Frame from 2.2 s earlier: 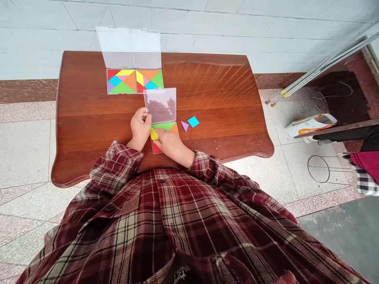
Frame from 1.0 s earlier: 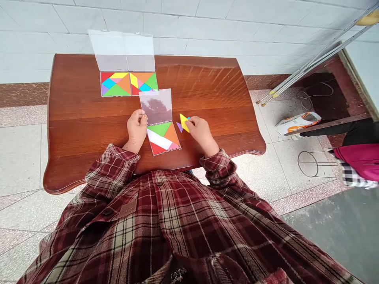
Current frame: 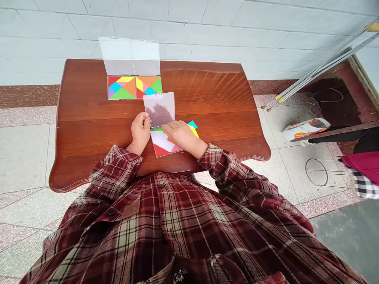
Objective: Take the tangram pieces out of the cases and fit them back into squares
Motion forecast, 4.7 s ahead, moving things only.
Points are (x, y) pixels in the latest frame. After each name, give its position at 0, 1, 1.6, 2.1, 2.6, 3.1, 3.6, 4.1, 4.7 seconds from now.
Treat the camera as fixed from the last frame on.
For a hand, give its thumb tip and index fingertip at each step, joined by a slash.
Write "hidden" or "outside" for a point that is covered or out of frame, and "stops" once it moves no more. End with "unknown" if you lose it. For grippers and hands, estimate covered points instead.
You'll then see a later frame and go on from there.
large green triangle piece: (159, 129) (208, 125) stops
large orange triangle piece: hidden (175, 139) (174, 139) (181, 131) (183, 128) (196, 128) (201, 126) stops
red triangle piece: (159, 151) (159, 151) (159, 151) (159, 151) (159, 151) (159, 151) (159, 151) (159, 150) (199, 123)
right hand: (166, 130)/(164, 130) (181, 139)/(171, 136) (179, 142)/(170, 135) (180, 125)/(180, 124) (180, 133)/(178, 124) (195, 125)/(194, 123) (167, 147)/(165, 142) (156, 154)/(157, 150) (197, 127)/(199, 121)

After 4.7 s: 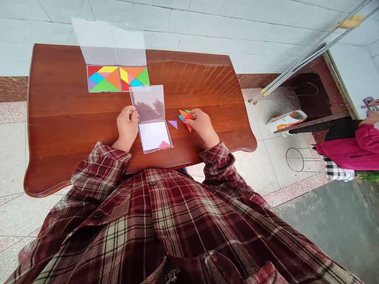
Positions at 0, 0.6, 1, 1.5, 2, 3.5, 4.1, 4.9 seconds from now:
small pink triangle piece: (164, 144) (163, 145) (161, 146) (192, 118) (191, 121) stops
small purple triangle piece: (174, 124) (174, 124) (174, 124) (174, 124) (174, 124) (184, 112) (200, 118) (200, 119)
right hand: (187, 122)/(189, 115) (164, 149)/(160, 142) (162, 148)/(161, 145) (192, 118)/(193, 119) (197, 118)/(196, 117) (184, 114)/(185, 116) (201, 117)/(201, 118) (187, 123)/(184, 125)

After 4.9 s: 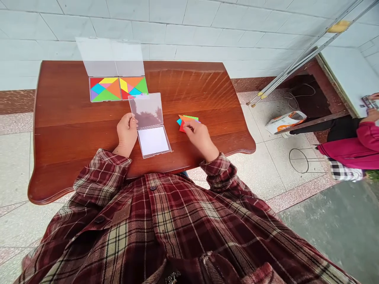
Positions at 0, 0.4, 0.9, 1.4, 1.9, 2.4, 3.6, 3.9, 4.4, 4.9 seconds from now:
right hand: (186, 128)/(183, 130) (170, 141)/(167, 140) (170, 140)/(166, 140) (151, 161)/(153, 143) (150, 165)/(149, 145) (149, 166)/(149, 145) unknown

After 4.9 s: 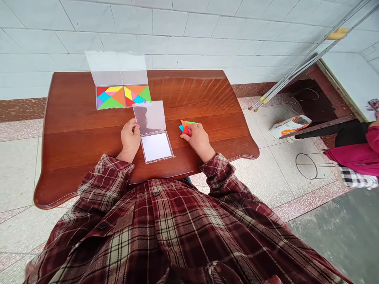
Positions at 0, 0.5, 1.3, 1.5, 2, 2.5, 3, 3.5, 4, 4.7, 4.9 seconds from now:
red triangle piece: (185, 132) (186, 130) (169, 143) (164, 147) (161, 143) (161, 142) (160, 141) (161, 142) (155, 143) (175, 133) (184, 136)
right hand: (182, 136)/(188, 130) (186, 131)/(187, 133) (171, 140)/(171, 138) (167, 143)/(169, 142) (166, 140)/(169, 142) (168, 140)/(170, 141) (167, 138)/(169, 139) (168, 138)/(169, 139) (162, 139)/(165, 140) (183, 131)/(186, 133) (191, 131)/(194, 134)

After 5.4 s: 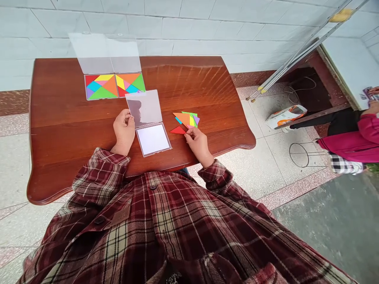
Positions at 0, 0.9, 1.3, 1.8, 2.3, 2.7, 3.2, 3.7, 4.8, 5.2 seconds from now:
large orange triangle piece: (184, 118) (184, 118) (183, 117) (182, 117) (183, 114) (176, 115) (186, 110) (181, 119) (175, 125) (176, 124)
right hand: (185, 135)/(187, 136) (177, 132)/(178, 127) (186, 128)/(184, 127) (183, 122)/(185, 113) (185, 116)/(187, 113) (179, 112)/(182, 112) (189, 109)/(193, 110) (186, 116)/(188, 117) (180, 120)/(183, 120) (180, 119)/(183, 120)

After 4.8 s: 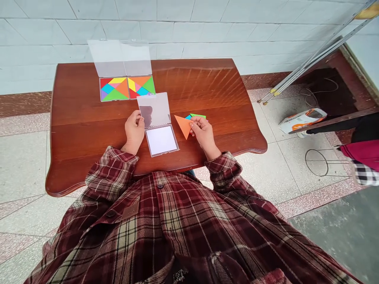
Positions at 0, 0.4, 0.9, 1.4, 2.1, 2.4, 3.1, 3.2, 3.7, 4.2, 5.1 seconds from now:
large orange triangle piece: (184, 126) (185, 125) (198, 116) (199, 117) (170, 138) (165, 148) stops
left hand: (143, 119)/(143, 115) (144, 117)/(143, 115) (144, 117)/(142, 114) (144, 121)/(146, 115) (148, 121)/(149, 116) (150, 118)/(149, 116) stops
right hand: (189, 121)/(191, 121) (189, 120)/(192, 122) (205, 113)/(206, 113) (208, 114)/(209, 114) (173, 134)/(174, 131) (165, 142)/(165, 140) (168, 145)/(164, 143) (171, 141)/(167, 138) (192, 130)/(190, 129) (170, 143)/(163, 145) (167, 145)/(164, 147)

